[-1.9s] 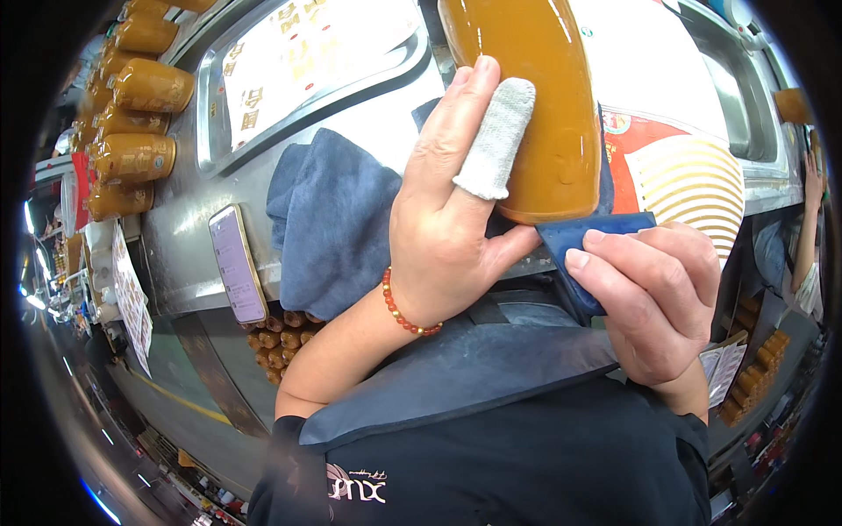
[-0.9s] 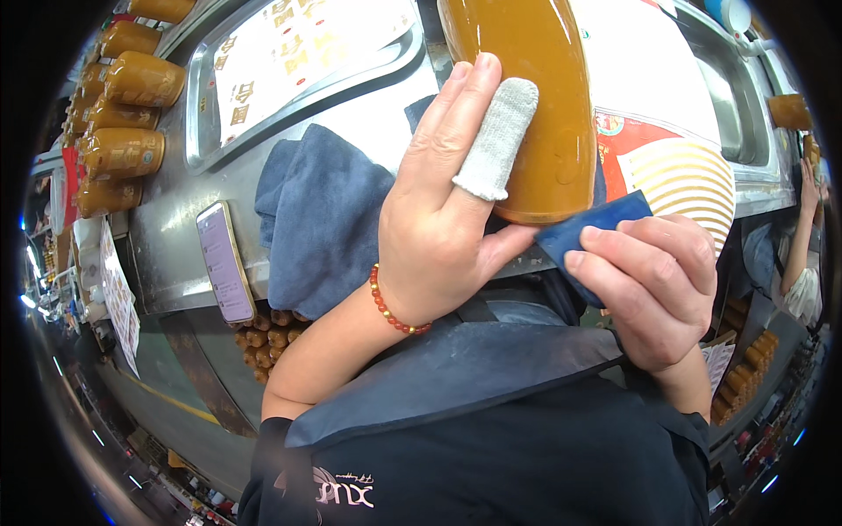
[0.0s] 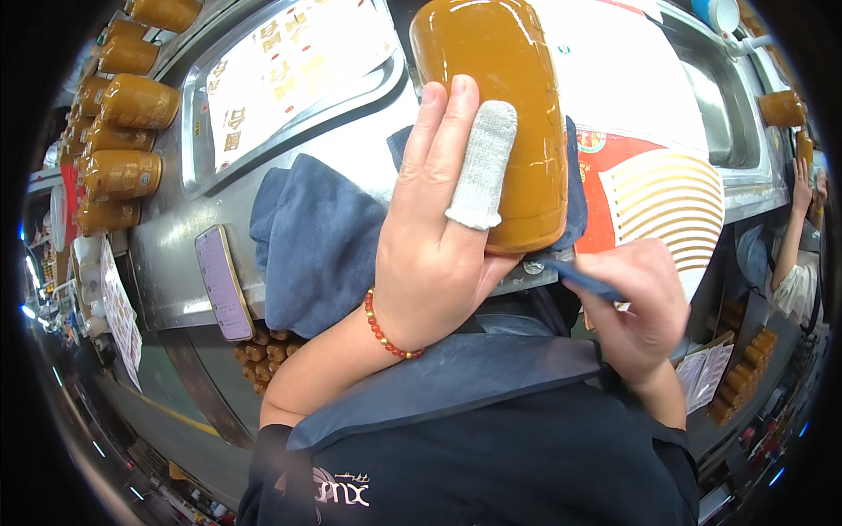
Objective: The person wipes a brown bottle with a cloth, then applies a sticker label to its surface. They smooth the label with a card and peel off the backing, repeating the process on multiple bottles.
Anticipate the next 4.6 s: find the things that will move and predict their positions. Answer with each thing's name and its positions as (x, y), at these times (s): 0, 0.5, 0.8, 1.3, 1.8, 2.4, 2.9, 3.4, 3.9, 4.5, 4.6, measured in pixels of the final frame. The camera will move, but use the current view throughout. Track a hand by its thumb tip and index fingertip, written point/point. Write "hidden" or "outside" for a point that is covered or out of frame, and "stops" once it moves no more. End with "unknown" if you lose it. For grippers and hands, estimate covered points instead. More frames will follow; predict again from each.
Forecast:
blue squeegee card: (581, 279) (587, 251) (582, 256) (579, 258) (585, 242) (581, 249) (589, 262) (570, 259) stops
left hand: (529, 222)/(504, 110) (506, 235)/(448, 116) (532, 222)/(487, 104) (522, 229)/(465, 101) (526, 242)/(454, 108) (513, 228)/(459, 119) (487, 256)/(508, 235) (457, 271)/(482, 226) (465, 264)/(489, 230) (481, 271)/(487, 240) (476, 274)/(477, 243)
right hand: (573, 285)/(580, 255) (585, 241)/(589, 229) (567, 250)/(578, 234) (566, 249)/(575, 235) (575, 238)/(583, 229) (568, 241)/(576, 220) (592, 241)/(591, 217) (533, 247)/(560, 241) stops

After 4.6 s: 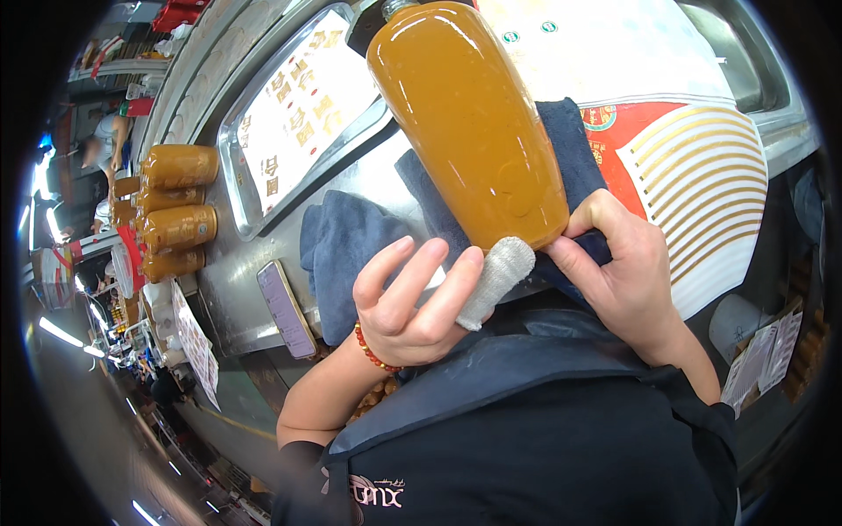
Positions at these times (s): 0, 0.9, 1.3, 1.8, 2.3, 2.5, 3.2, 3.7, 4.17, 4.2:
brown glass bottle: (470, 125) (472, 124) (471, 128) (480, 129) (474, 118) (483, 126) (489, 113) (485, 128) (502, 149) (503, 151)
blue squeegee card: (588, 252) (591, 251) (621, 241) (562, 267) (561, 265) (560, 290) (568, 257) (678, 58) outside outside
left hand: (495, 281)/(483, 254) (483, 279)/(473, 252) (526, 256)/(459, 163) (514, 233)/(459, 143) (525, 225)/(425, 124) (531, 216)/(411, 119) (540, 233)/(429, 123) (546, 247)/(422, 126) (547, 254)/(443, 155) (548, 252)/(442, 154)
right hand: (557, 241)/(574, 235) (549, 245)/(576, 237) (602, 249)/(615, 206) (578, 301)/(567, 258) (584, 311)/(560, 274) (585, 317)/(556, 282) (596, 299)/(561, 272) (668, 2)/(655, 24) outside outside

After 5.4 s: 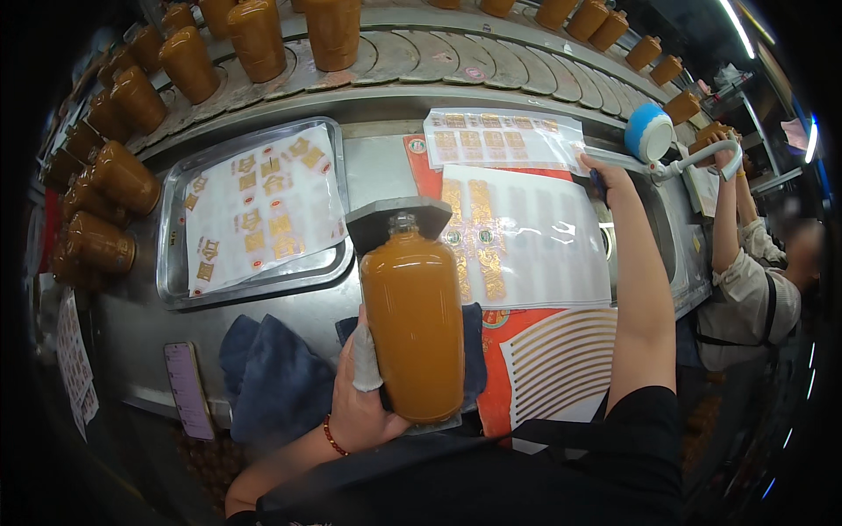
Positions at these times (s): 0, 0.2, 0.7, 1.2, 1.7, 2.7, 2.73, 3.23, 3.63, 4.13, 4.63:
blue squeegee card: (596, 184) (593, 181) (635, 236) (549, 346) (526, 310) (503, 355) (504, 355) (503, 353) (502, 356) (507, 294) (505, 320)
square gold character decal: (576, 160) (579, 153) (619, 215) (453, 343) (433, 294) (438, 293) (437, 294) (436, 301) (434, 299) (427, 304) (435, 304)
left hand: (430, 397)/(371, 314) (431, 397)/(370, 313) (432, 407)/(372, 312) (384, 305)/(390, 287) (418, 309)/(401, 277) (433, 312)/(403, 276) (432, 315)/(402, 278) (417, 299)/(403, 269) (427, 308)/(402, 269) (427, 330)/(400, 268) (433, 336)/(404, 268)
right hand: (583, 159)/(584, 167) (582, 154)/(584, 158) (625, 214)/(625, 213) (478, 322)/(470, 300) (460, 259)/(469, 206) (442, 320)/(452, 229) (442, 323)/(452, 230) (449, 313)/(452, 229) (446, 315)/(451, 229) (525, 237)/(484, 238) (505, 321)/(508, 277)

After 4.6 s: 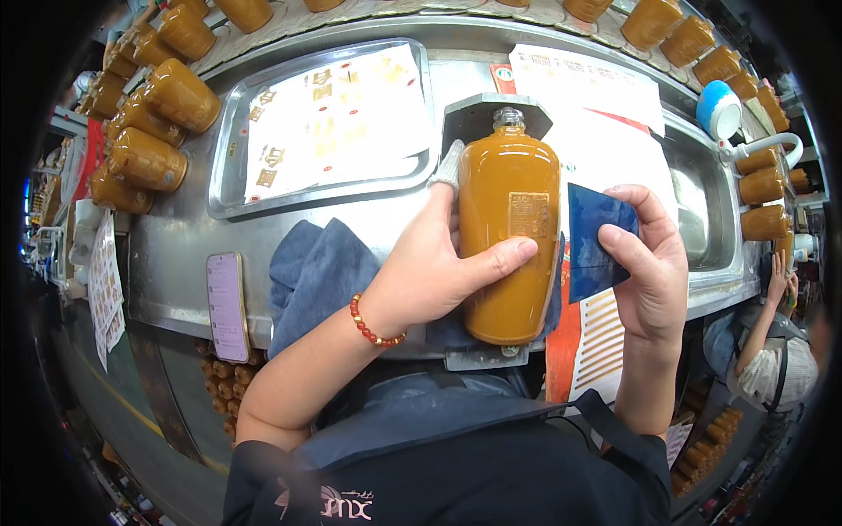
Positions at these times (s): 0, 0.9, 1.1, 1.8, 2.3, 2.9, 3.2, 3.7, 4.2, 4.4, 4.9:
blue squeegee card: (597, 241) (550, 314) (553, 313) (546, 213) (503, 235) (507, 331) (510, 313) (600, 138) (643, 135) (618, 161) (651, 185)
square gold character decal: (529, 214) (529, 210) (530, 212) (523, 207) (531, 215) (531, 215) (531, 215) (531, 215) (494, 210) hidden hidden
left hand: (524, 247)/(492, 180) (536, 247)/(491, 178) (537, 246)/(492, 176) (527, 282)/(478, 211) (415, 203)/(425, 157) (384, 200)/(400, 156) (389, 215)/(403, 167) (438, 281)/(406, 195) (523, 321)/(527, 250) (510, 333)/(487, 230) (509, 330)/(486, 241)
right hand: (599, 240)/(602, 198) (552, 313)/(571, 277) (552, 313)/(570, 277) (573, 189)/(560, 161) (552, 239)/(521, 218) (545, 318)/(524, 310) (559, 262)/(543, 249) (574, 194)/(559, 166) (647, 106)/(634, 93) (599, 111)/(599, 141) (622, 153)/(647, 143)

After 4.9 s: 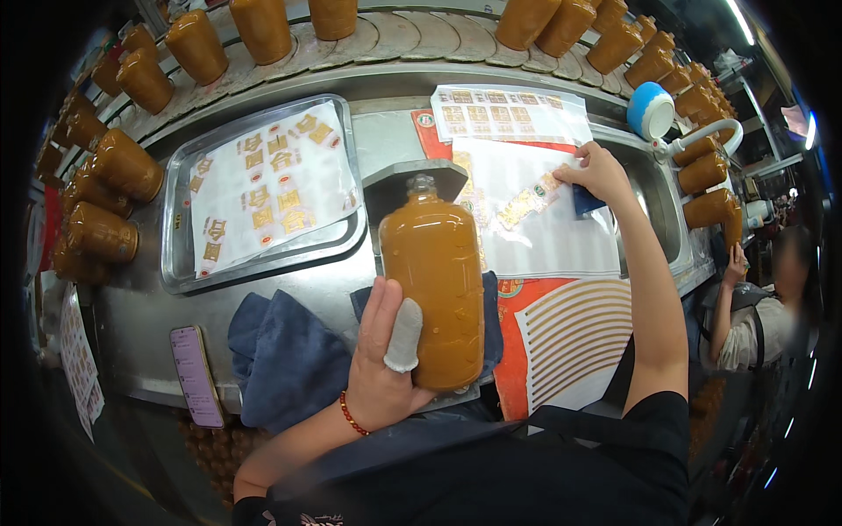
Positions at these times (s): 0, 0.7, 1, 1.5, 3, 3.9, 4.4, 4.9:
blue squeegee card: (585, 200) (607, 193) (632, 220) (643, 395) (570, 387) (598, 193) (602, 281) (493, 392)
long gold label strip: (529, 201) (565, 171) (583, 180) (531, 390) (483, 363) (465, 375) (462, 390) (453, 387)
round green sticker: (539, 191) (575, 169) hidden hidden hidden hidden (573, 226) (467, 349)
left hand: (456, 369)/(416, 299) (448, 361)/(404, 289) (452, 367)/(406, 287) (524, 435)/(551, 322) (419, 374)/(392, 295) (414, 357)/(362, 276) (441, 332)/(384, 235) (438, 340)/(388, 243)
right hand: (553, 175)/(579, 159) (594, 162)/(596, 164) (620, 175)/(617, 172) (591, 407)/(591, 393) (550, 344)/(553, 339) (574, 169)/(579, 169) (575, 229)/(569, 226) (476, 351)/(477, 332)

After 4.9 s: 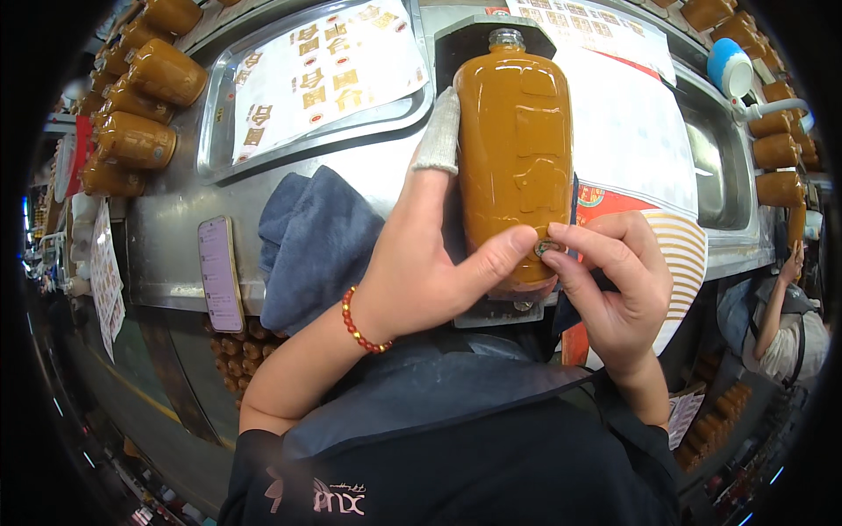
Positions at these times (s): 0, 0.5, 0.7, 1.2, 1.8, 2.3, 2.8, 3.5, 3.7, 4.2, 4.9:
blue squeegee card: (568, 309) (582, 308) (580, 308) (580, 308) (584, 311) stops
left hand: (511, 230)/(461, 104) (517, 248)/(467, 126) (517, 249)/(466, 123) (511, 251)/(470, 148) (515, 256)/(474, 143) (507, 263)/(474, 142) (507, 258)/(475, 140) (510, 264)/(471, 148) (509, 264)/(468, 147) (504, 250)/(473, 145) (504, 245)/(467, 144)
right hand: (553, 255)/(561, 225) (556, 236)/(571, 191) (552, 238)/(570, 193) (545, 243)/(569, 195) (547, 245)/(570, 198) (547, 249)/(568, 201) (546, 245)/(569, 200) stops

